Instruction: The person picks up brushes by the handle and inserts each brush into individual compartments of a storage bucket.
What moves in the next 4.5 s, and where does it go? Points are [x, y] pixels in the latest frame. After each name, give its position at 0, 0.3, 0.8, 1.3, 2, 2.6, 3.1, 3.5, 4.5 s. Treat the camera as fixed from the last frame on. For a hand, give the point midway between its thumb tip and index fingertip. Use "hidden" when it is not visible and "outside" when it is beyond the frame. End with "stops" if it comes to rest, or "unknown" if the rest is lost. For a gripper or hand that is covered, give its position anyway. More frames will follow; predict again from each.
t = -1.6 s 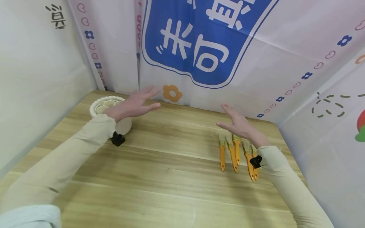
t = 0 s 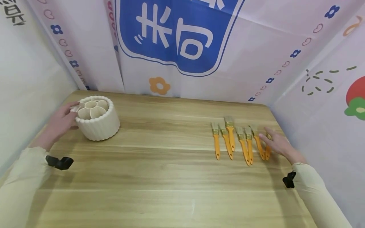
white ribbed storage bucket: [98, 118] [98, 118] [97, 118] [98, 119] [129, 127] [162, 135] [170, 134] stops
left hand: [74, 106] [74, 106] [74, 107] [77, 111] [110, 117] [147, 123] [155, 121] stops
right hand: [256, 131] [262, 138] [264, 147] [263, 148] [263, 148] [263, 148] [263, 147] [263, 147] [264, 140]

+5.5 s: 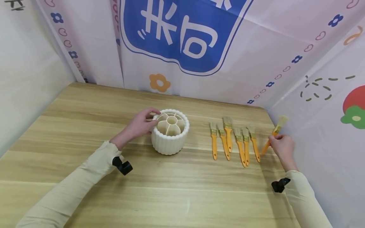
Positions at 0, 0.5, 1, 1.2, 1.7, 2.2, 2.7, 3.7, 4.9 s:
orange-handled paintbrush: [274, 135] [273, 133] [271, 130] [268, 129] [265, 127] [260, 127] [254, 126] [240, 125] [233, 123]
right hand: [267, 138] [266, 135] [263, 133] [260, 133] [257, 132] [252, 131] [247, 129] [233, 127] [226, 126]

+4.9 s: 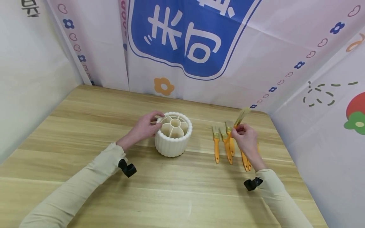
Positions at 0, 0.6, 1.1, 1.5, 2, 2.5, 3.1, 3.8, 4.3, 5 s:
orange-handled paintbrush: [236, 126] [231, 126] [227, 125] [223, 125] [218, 124] [213, 125] [208, 124] [203, 121] [202, 118] [202, 114]
right hand: [229, 130] [224, 130] [220, 129] [215, 129] [211, 129] [206, 129] [201, 129] [196, 126] [194, 123] [195, 119]

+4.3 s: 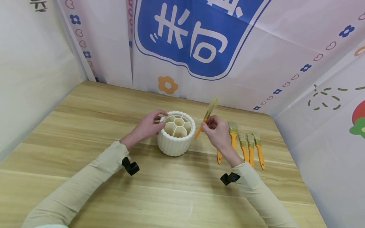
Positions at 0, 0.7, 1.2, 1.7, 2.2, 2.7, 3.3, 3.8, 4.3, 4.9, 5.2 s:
orange-handled paintbrush: [206, 118] [206, 114] [207, 111] [208, 109] [199, 115] [194, 119] [190, 122] [189, 123] stops
right hand: [198, 123] [199, 119] [200, 116] [198, 114] [191, 120] [186, 125] [184, 128] stops

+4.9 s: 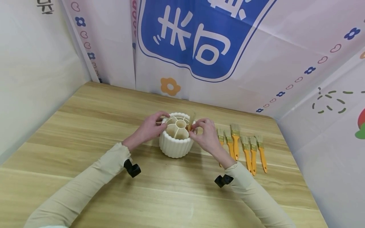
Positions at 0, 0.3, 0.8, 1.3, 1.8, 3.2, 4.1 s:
right hand: [186, 132] [186, 132] [190, 132] [197, 133] [209, 137] [238, 145] [253, 149]

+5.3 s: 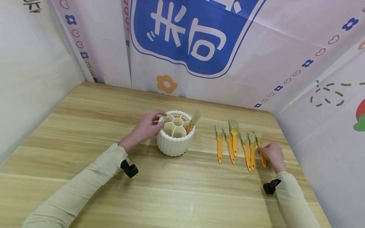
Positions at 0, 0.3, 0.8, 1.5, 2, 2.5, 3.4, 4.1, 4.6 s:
orange-handled paintbrush: [261, 148] [260, 148] [263, 149] [262, 145] [261, 140] [260, 135] [252, 134] [244, 132] [236, 128]
right hand: [255, 152] [256, 152] [256, 152] [256, 149] [255, 144] [253, 139] [246, 137] [239, 135] [230, 134]

